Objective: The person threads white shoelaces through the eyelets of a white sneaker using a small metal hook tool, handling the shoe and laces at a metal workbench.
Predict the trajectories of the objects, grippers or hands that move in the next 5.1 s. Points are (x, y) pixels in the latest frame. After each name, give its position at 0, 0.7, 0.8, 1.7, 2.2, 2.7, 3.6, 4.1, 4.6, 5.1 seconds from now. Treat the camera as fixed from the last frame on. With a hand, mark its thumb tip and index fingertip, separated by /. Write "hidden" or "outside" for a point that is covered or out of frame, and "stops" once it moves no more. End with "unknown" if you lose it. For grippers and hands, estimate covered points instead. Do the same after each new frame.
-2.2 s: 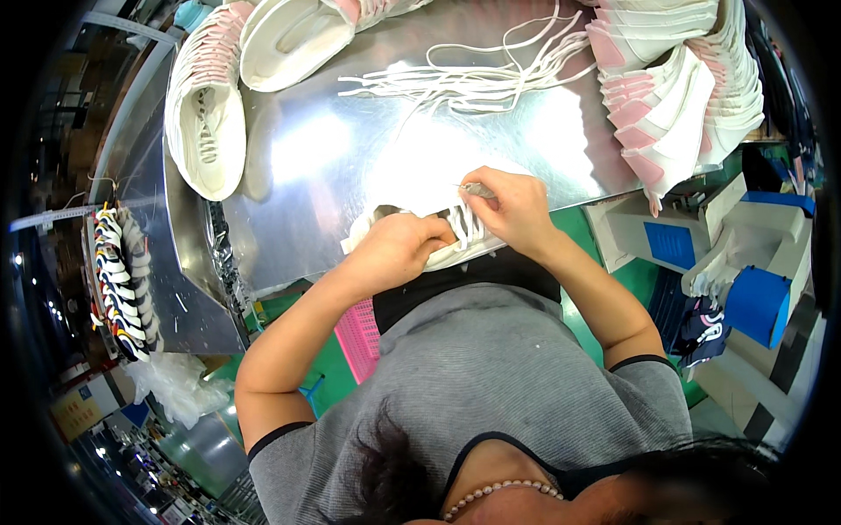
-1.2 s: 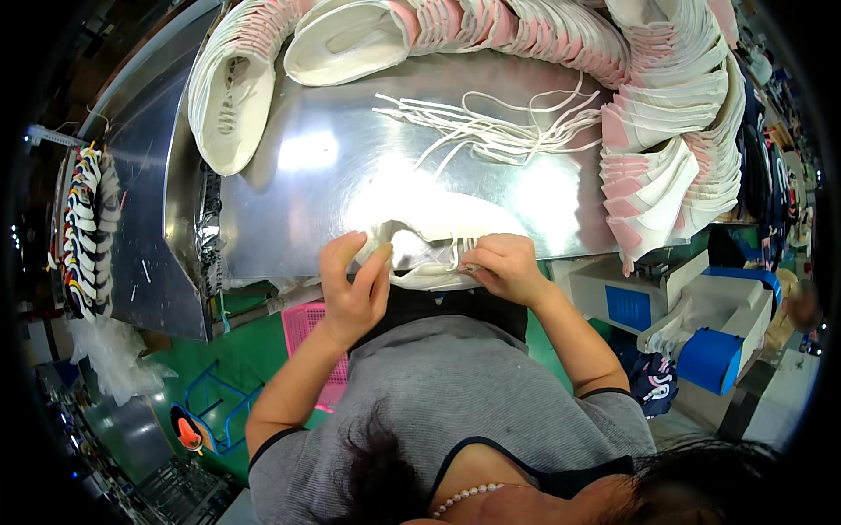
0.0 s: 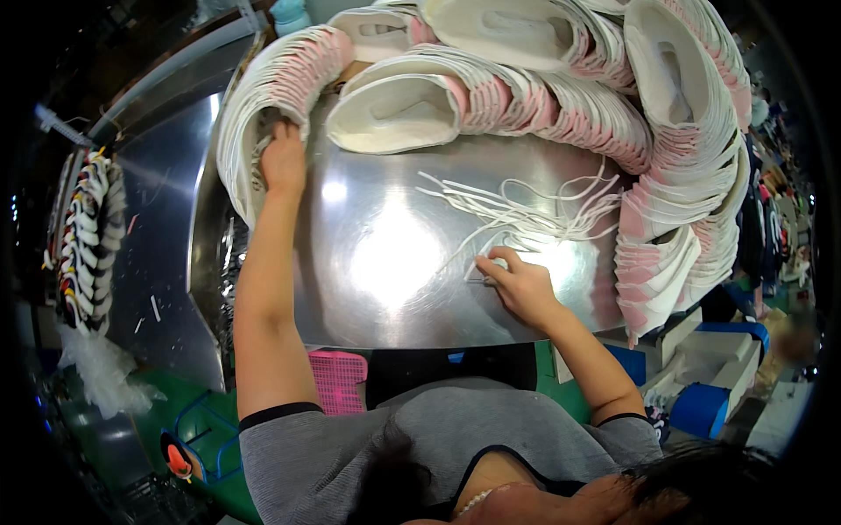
white sneaker upper with pink heel: (263, 164) (293, 166) stops
white sneaker upper with pink heel: (394, 114) (398, 128) (374, 180) (417, 299) (425, 284) (436, 293) (414, 319) (432, 264) (434, 231) (451, 196)
small metal hook tool: (489, 266) (518, 273) (499, 276) (531, 299) (483, 293) (482, 308) (484, 287) (520, 253) (474, 271) (576, 347)
white shoelace: hidden hidden hidden (563, 263) (534, 302) (539, 303) (532, 302) (458, 306) (453, 249) (500, 348)
left hand: (298, 145)/(295, 130) (326, 140)/(318, 133) (327, 196)/(320, 184) (389, 298)/(377, 282) (436, 281)/(440, 281) (456, 296)/(455, 291) (450, 315)/(446, 290) (419, 306)/(421, 290) (419, 275)/(427, 258) (411, 244)/(408, 222)
right hand: (491, 279)/(482, 266) (510, 278)/(501, 261) (501, 280)/(492, 262) (523, 302)/(516, 300) (466, 298)/(458, 301) (467, 313)/(461, 315) (463, 309)/(471, 301) (497, 258)/(509, 238) (450, 279)/(450, 272) (553, 346)/(554, 340)

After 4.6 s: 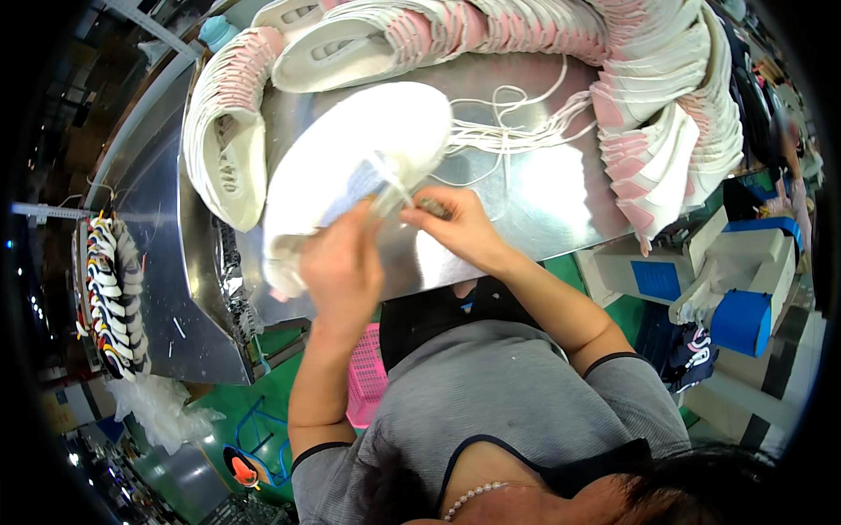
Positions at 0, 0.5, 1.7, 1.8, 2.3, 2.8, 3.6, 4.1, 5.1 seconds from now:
white sneaker upper with pink heel: (355, 177) (362, 138) (384, 206) (384, 206) (355, 201) (382, 254) (392, 260) (384, 256) (407, 246)
small metal hook tool: (431, 206) (572, 261) (493, 269) (507, 269) (507, 194) (433, 225) (448, 258) (482, 265) (494, 199)
white shoelace: (401, 190) (484, 281) (463, 237) (466, 250) (457, 195) (437, 264) (430, 279) (441, 272) (440, 259)
white shoelace: hidden (451, 187) (513, 79) (530, 78) (477, 94) stops
left hand: (361, 226)/(361, 205) (340, 197)/(333, 177) (451, 64)/(459, 48) (502, 84)/(509, 68) (356, 232)/(334, 209) (404, 271)/(393, 247) (408, 249)/(399, 254) (398, 274)/(399, 260) (416, 235)/(416, 233)
right hand: (406, 221)/(407, 214) (544, 265)/(544, 258) (471, 289)/(461, 289) (482, 292)/(469, 292) (472, 213)/(466, 205) (413, 235)/(409, 221) (441, 263)/(447, 258) (474, 268)/(476, 252) (465, 208)/(476, 197)

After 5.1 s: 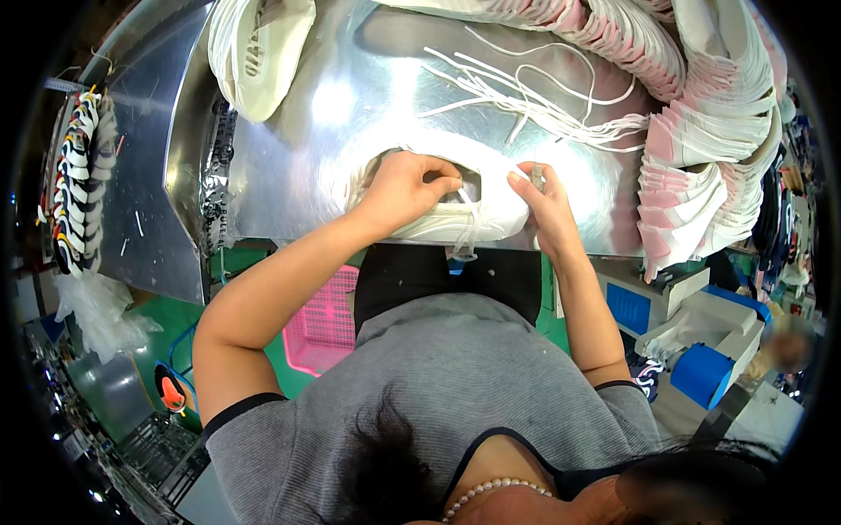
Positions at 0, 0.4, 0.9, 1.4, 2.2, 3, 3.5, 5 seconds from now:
white sneaker upper with pink heel: (440, 190) (442, 199) (456, 196) (501, 179) (457, 194) (459, 191) (458, 178) (467, 177)
small metal hook tool: (537, 177) (529, 187) (552, 187) (571, 199) (484, 179) (508, 193) (535, 146) (486, 216)
white shoelace: (467, 217) (466, 220) (279, 186) (514, 214) (475, 215) (485, 218) (490, 207) (480, 193)
left hand: (451, 183)/(449, 180) (457, 194)/(455, 192) (140, 185)/(139, 185) (482, 190)/(487, 185) (460, 175)/(451, 165) (463, 187)/(459, 177) (459, 194)/(459, 193) (461, 217)/(456, 205)
right hand: (509, 174)/(517, 168) (499, 186)/(507, 179) (526, 182)/(534, 181) (544, 198)/(540, 181) (474, 184)/(485, 163) (500, 194)/(497, 192) (514, 160)/(511, 152) (482, 220)/(486, 214)

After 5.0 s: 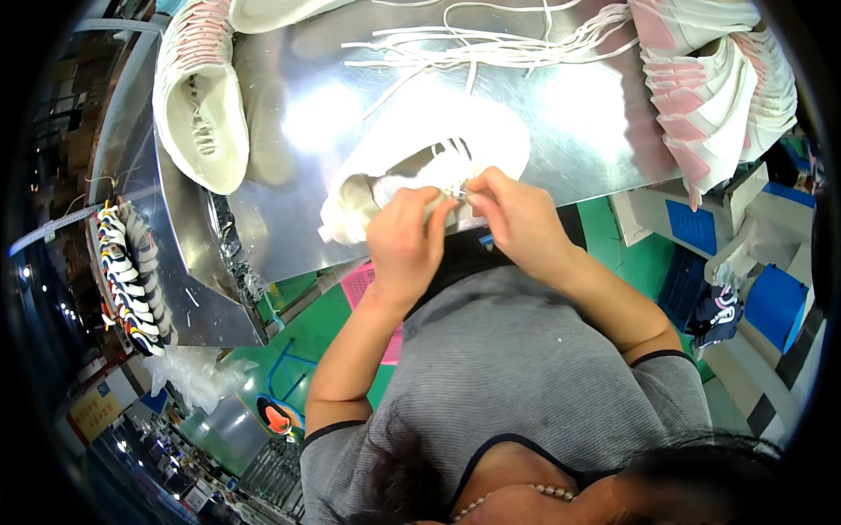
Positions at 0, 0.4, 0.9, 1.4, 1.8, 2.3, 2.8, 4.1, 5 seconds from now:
white sneaker upper with pink heel: (427, 164) (431, 186) (447, 188) (421, 203) (428, 198) (435, 187) (441, 177) (397, 102) (423, 158)
small metal hook tool: (470, 193) (525, 180) (571, 51) (458, 153) (484, 177) (448, 186) (518, 149) (524, 147) (485, 143)
white shoelace: (455, 171) (479, 183) (481, 174) (454, 197) (456, 196) (452, 210) (472, 175) (443, 109) (447, 147)
left hand: (445, 203)/(430, 195) (454, 218)/(448, 214) (461, 230)/(455, 215) (443, 188)/(415, 166) (434, 191)/(411, 172) (438, 203)/(426, 171) (415, 194)/(403, 167) (433, 160)/(425, 160) (448, 181)/(436, 160)
right hand: (466, 200)/(470, 191) (502, 186)/(503, 175) (486, 100)/(472, 75) (442, 173)/(443, 159) (475, 186)/(482, 176) (450, 194)/(451, 178) (505, 162)/(511, 149) (486, 152)/(484, 134) (455, 150)/(454, 136)

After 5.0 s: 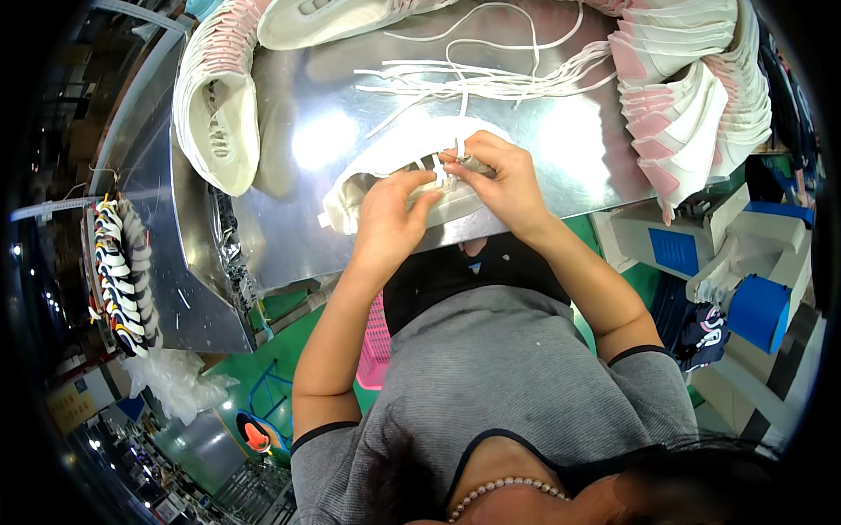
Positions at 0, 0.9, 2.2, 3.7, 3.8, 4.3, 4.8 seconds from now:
white sneaker upper with pink heel: (418, 177) (419, 180) (420, 189) (419, 209) (421, 209) (421, 214) (430, 213)
small metal hook tool: (473, 164) (479, 180) (532, 193) (464, 177) (472, 181) (469, 201) (483, 203)
white shoelace: (440, 168) (446, 173) (453, 203) (453, 216) stops
left hand: (439, 198)/(429, 179) (445, 201)/(433, 184) (438, 223)/(439, 221) (441, 201)/(413, 172) (441, 202)/(413, 173) (436, 207)/(416, 175) (441, 211)/(419, 164)
right hand: (447, 170)/(447, 157) (466, 184)/(469, 173) (517, 206)/(504, 181) (450, 184)/(451, 165) (460, 188)/(464, 170) (466, 207)/(473, 199) (480, 216)/(479, 196)

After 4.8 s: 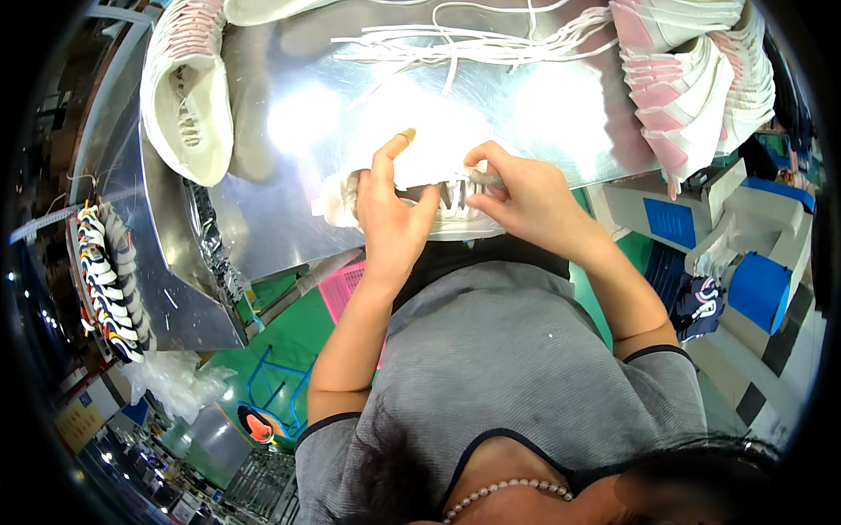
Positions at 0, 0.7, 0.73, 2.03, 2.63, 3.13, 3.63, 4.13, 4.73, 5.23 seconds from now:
white sneaker upper with pink heel: (423, 190) (429, 177) (427, 176) (457, 155) (453, 163) (451, 159) (460, 164) (450, 188) stops
small metal hook tool: (482, 177) (506, 153) (502, 164) (506, 180) (502, 218) (508, 193) (487, 196) (499, 137) (482, 152) (483, 157)
white shoelace: (457, 193) (458, 179) (458, 177) (484, 146) (483, 157) (478, 155) (480, 162) (474, 181) (466, 187) (465, 183)
left hand: (436, 187)/(410, 137) (448, 184)/(424, 135) (449, 182)/(424, 133) (451, 162)/(440, 116) (467, 195)/(450, 175) (459, 190)/(447, 171) (468, 201)/(471, 187) (438, 209)/(453, 199) (434, 205)/(443, 205) (423, 207)/(444, 199)
right hand: (479, 192)/(478, 170) (490, 152)/(488, 136) (486, 165)/(479, 148) (495, 170)/(482, 152) (494, 202)/(471, 175) (501, 204)/(503, 185) (483, 201)/(488, 193) (485, 146)/(482, 132) (472, 161)/(472, 151) (474, 169)/(476, 158)

